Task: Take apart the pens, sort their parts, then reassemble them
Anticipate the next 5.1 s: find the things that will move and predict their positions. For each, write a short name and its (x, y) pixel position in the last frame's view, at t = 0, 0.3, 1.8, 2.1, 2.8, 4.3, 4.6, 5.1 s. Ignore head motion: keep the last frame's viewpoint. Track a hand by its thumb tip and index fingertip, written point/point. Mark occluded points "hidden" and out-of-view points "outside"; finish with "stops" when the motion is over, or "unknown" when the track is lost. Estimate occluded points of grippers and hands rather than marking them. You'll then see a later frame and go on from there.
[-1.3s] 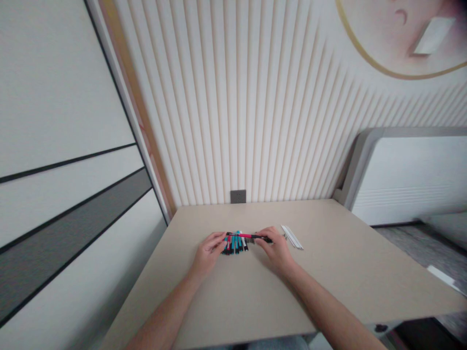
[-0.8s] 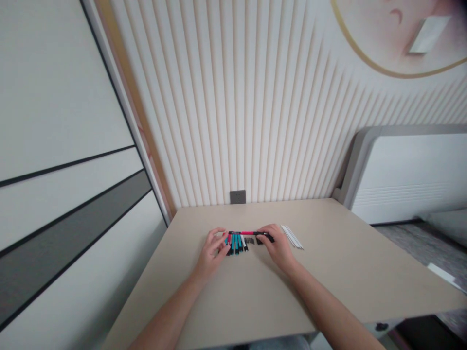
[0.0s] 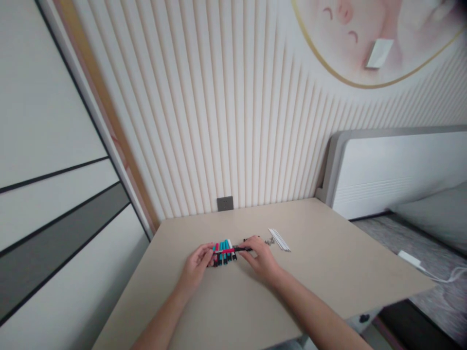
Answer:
red pen with black grip: (232, 250) (226, 250) (310, 201) (311, 201) (311, 201) (315, 209) stops
red pen barrel: (217, 247) (217, 247) (217, 247) (217, 247) (217, 247) (207, 254) (213, 253) (214, 253)
right hand: (241, 253)/(238, 250) (244, 255)/(234, 252) (315, 204)/(316, 210) (316, 205)/(317, 210) (317, 206)/(317, 208) (267, 243)/(261, 241) stops

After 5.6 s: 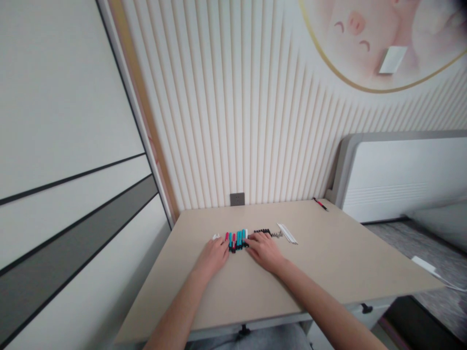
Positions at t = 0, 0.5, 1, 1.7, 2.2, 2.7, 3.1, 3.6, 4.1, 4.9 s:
red pen barrel: (226, 238) (225, 240) (229, 239) (242, 246) (244, 251) stops
small white pen clicker piece: hidden hidden hidden hidden hidden hidden (214, 238) (211, 239) (213, 235) (243, 253)
left hand: (227, 249)/(230, 247) (228, 248)/(230, 245) (223, 250)/(231, 239) (232, 253)/(245, 246) (215, 240)/(218, 234) (210, 242)/(217, 236) (211, 241)/(214, 240) (210, 241)/(211, 242) (214, 237)/(216, 237) (243, 255)/(244, 256)
right hand: (249, 249)/(243, 242) (249, 248)/(243, 244) (253, 249)/(249, 248) (252, 250)/(248, 242) (252, 252)/(251, 251) (252, 253)/(250, 252) (252, 253)/(250, 252) (252, 253)/(250, 251) (252, 253)/(250, 252) (249, 256)/(247, 254)

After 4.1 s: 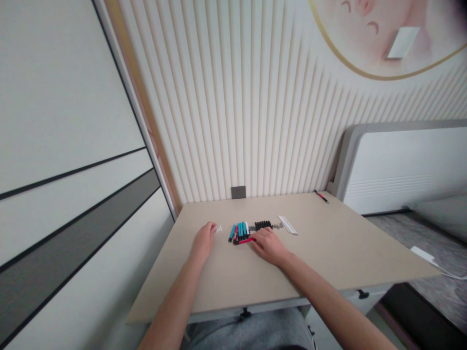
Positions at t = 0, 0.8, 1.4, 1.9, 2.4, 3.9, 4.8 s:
small white pen clicker piece: (215, 227) (243, 243) (244, 242) (244, 241) (254, 231) (252, 236) hidden
left hand: (216, 229)/(217, 229) (243, 245)/(245, 246) (243, 247)/(247, 247) (243, 244)/(246, 241) (236, 236)/(238, 236) (240, 242)/(241, 240) (241, 246)/(243, 241)
right hand: (252, 243)/(250, 243) (249, 245)/(247, 244) (246, 247)/(246, 245) (247, 245)/(246, 244) (257, 233)/(256, 234) (252, 240)/(252, 240) (256, 238)/(252, 235)

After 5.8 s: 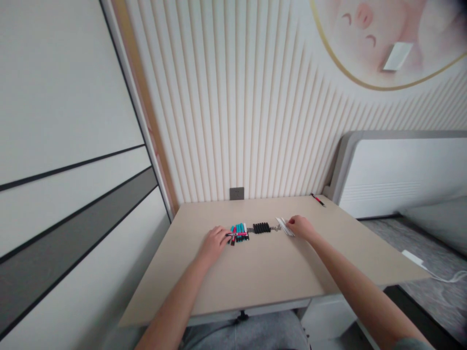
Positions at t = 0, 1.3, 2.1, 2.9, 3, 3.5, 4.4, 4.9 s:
white ink refill: (285, 223) (252, 229) (253, 233) (252, 232) (252, 232) (252, 238) stops
right hand: (289, 225)/(290, 227) (259, 232)/(254, 231) (258, 235)/(253, 235) (259, 235)/(254, 234) (260, 235)/(254, 234) (256, 240)/(248, 234) (254, 238)/(253, 239) (255, 238)/(252, 240)

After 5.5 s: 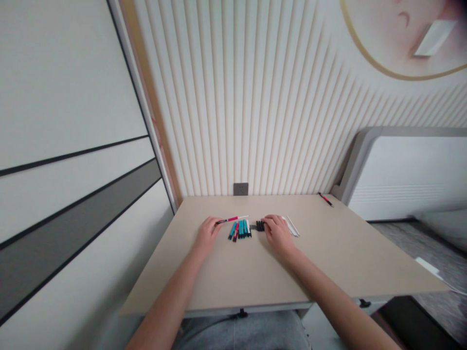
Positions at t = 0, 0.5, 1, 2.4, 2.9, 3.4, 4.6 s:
red pen barrel: (229, 220) (230, 220) (230, 222) (232, 223) (235, 227) (237, 229) (240, 232)
white ink refill: (243, 217) (243, 217) (244, 219) (246, 220) (251, 226) (253, 229) (254, 231)
left hand: (223, 224)/(225, 223) (223, 224)/(225, 223) (224, 225)/(226, 224) (225, 226)/(227, 225) (229, 230)/(231, 228) (231, 231)/(233, 230) (233, 234)/(235, 233)
right hand: (266, 225)/(261, 220) (252, 229)/(250, 228) (253, 227)/(252, 227) (253, 227)/(250, 227) (264, 231)/(263, 229) (262, 231)/(262, 230) (260, 233)/(260, 232)

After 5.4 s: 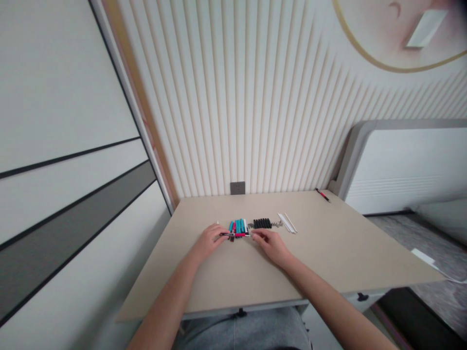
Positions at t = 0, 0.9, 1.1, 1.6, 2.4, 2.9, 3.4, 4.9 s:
red pen barrel: (236, 235) (222, 220) (223, 219) (230, 224) (231, 225) (230, 223) (231, 225) (241, 234)
white ink refill: (249, 235) (235, 216) (237, 217) (244, 222) (245, 224) (243, 221) (245, 224) hidden
black pen grip: hidden hidden hidden (269, 223) (264, 218) (259, 222) (257, 224) (255, 233)
left hand: (229, 236)/(230, 236) (214, 222)/(216, 221) (215, 223)/(218, 222) (223, 227)/(225, 226) (223, 228)/(225, 227) (222, 227)/(225, 226) (223, 227)/(226, 226) (233, 237)/(234, 235)
right hand: (255, 236)/(251, 235) (230, 226)/(229, 226) (238, 225)/(236, 226) (274, 223)/(271, 216) (266, 224)/(261, 214) (261, 227)/(258, 221) (262, 227)/(258, 223) (259, 228)/(261, 245)

